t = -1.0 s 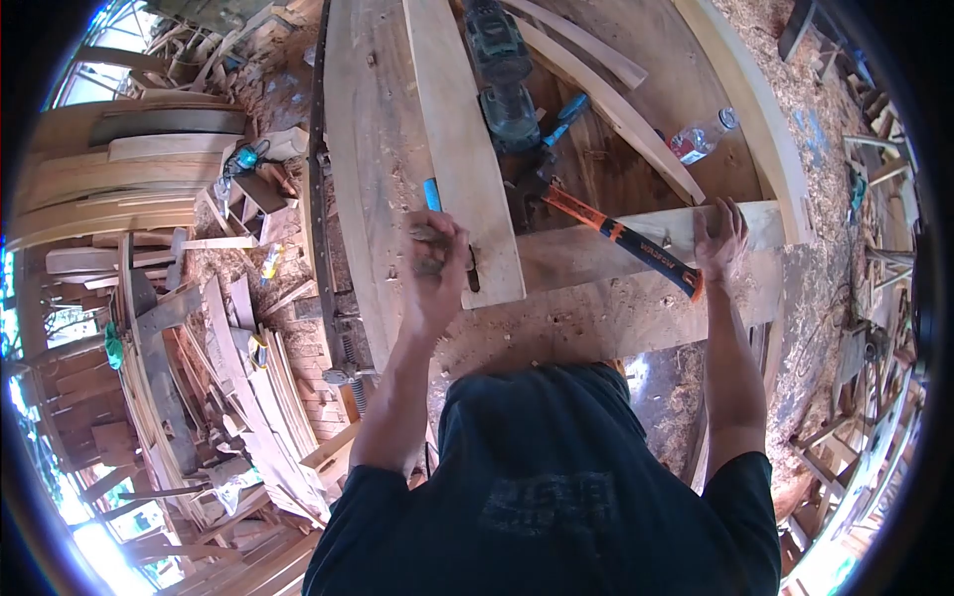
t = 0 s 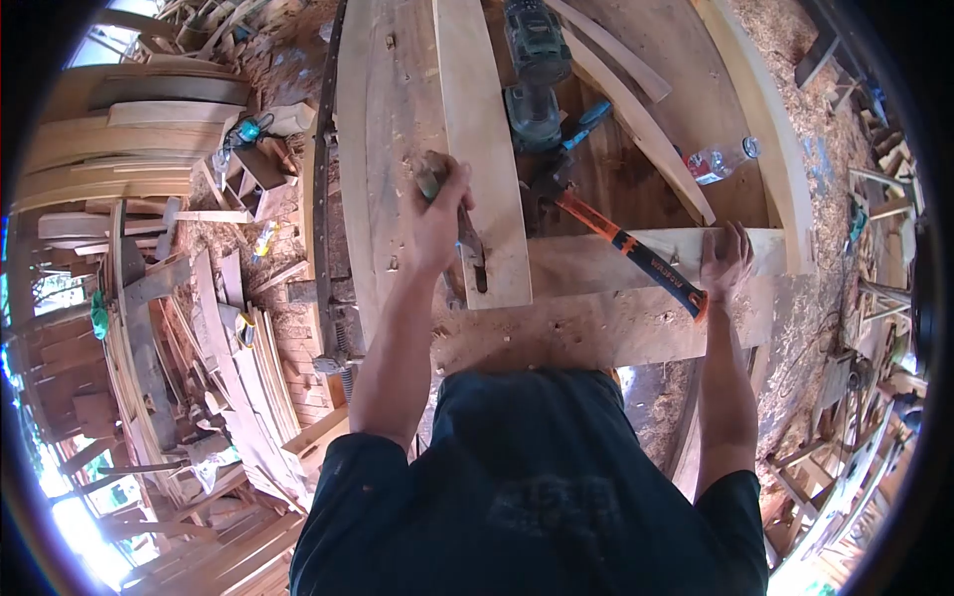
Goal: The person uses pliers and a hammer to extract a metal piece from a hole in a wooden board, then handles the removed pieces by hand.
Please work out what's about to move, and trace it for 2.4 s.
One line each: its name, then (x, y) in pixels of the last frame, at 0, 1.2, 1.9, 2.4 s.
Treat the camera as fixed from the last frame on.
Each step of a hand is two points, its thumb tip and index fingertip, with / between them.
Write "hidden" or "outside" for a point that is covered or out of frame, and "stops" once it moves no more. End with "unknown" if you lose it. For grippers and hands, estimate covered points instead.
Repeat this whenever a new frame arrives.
rusty metal pliers: (455, 216) (450, 243) (433, 269) (476, 251)
left hand: (465, 168)/(463, 178) (475, 231)/(466, 181) (461, 256)/(434, 200) (478, 194)/(491, 217)
right hand: (710, 232)/(729, 219) (711, 233)/(729, 220) (485, 273)/(465, 233) (466, 269)/(481, 257)

